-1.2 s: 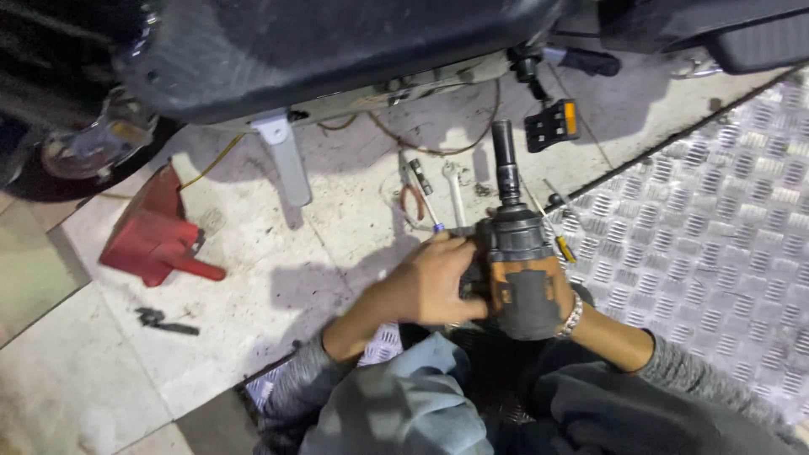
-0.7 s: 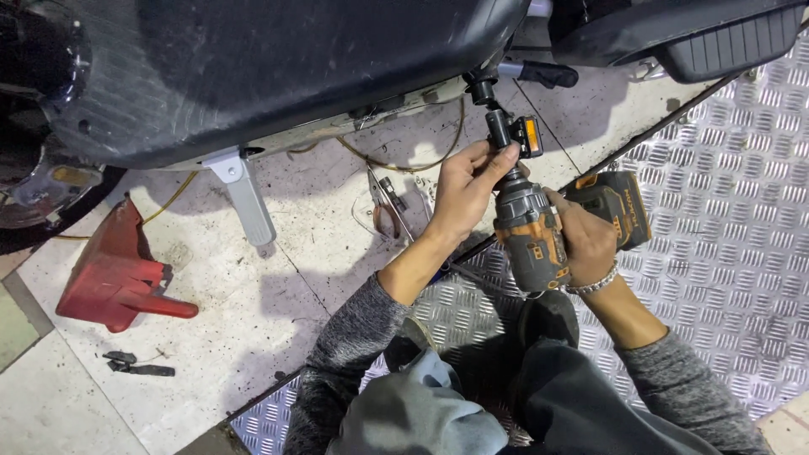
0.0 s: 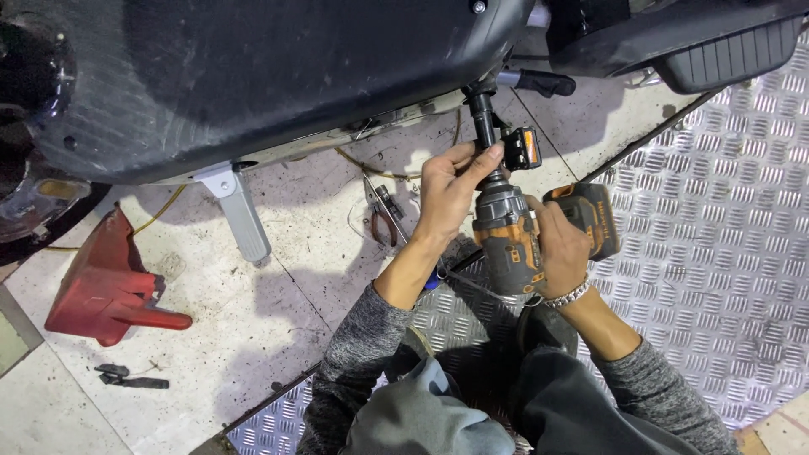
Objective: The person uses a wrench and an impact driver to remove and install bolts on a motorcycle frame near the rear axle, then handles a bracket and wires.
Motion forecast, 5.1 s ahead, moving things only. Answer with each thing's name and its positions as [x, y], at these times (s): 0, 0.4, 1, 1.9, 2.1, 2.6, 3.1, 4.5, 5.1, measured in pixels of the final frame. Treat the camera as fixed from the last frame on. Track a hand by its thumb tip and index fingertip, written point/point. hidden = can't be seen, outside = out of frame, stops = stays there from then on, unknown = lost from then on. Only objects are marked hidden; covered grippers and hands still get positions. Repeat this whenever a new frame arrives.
orange and black cordless impact driver: [512, 238] [513, 229] [519, 232] [515, 245] [516, 246] [547, 205] [555, 177] [565, 193] [565, 193]
black pedal with orange reflector and crank arm: [522, 148] [522, 148] [444, 153] [422, 160] stops
left hand: [504, 151]/[502, 150] [503, 140]/[512, 138] [495, 128]/[507, 114] [481, 131]/[500, 115] [469, 134]/[485, 144] [354, 151]/[337, 148] [355, 163]/[351, 162] [405, 200]/[383, 190] [415, 242]/[397, 215]
right hand: [512, 229]/[521, 197] [506, 223]/[517, 216] [499, 222]/[509, 222] [509, 247]/[516, 235] [512, 256]/[516, 243] [556, 244]/[568, 201] [550, 209]/[570, 170] [445, 267]/[449, 247] [520, 232]/[533, 205]

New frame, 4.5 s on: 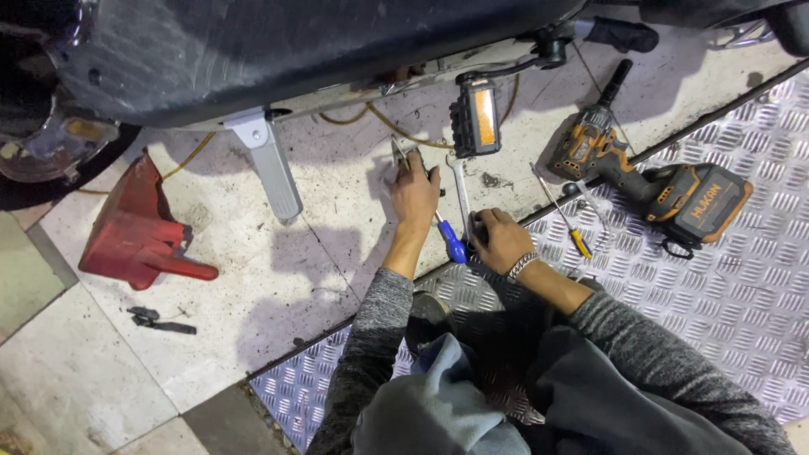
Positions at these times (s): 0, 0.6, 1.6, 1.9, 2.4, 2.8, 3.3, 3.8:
cylindrical metal socket tool: hidden hidden [560, 189] [577, 177] [584, 182] [577, 179] [585, 175] [578, 171]
left hand: [437, 168]/[415, 155] [464, 213]/[443, 182] [607, 216]/[614, 175] [645, 189]/[646, 154] [637, 196]/[648, 162] [640, 198]/[653, 158] [631, 189]/[652, 150] [623, 189]/[646, 150]
right hand: [474, 242]/[479, 221] [573, 210]/[589, 181] [565, 199]/[577, 183] [590, 168]/[570, 161] [635, 159]/[547, 177] [584, 175]/[563, 162] [636, 156]/[554, 171] [574, 187]/[568, 153]

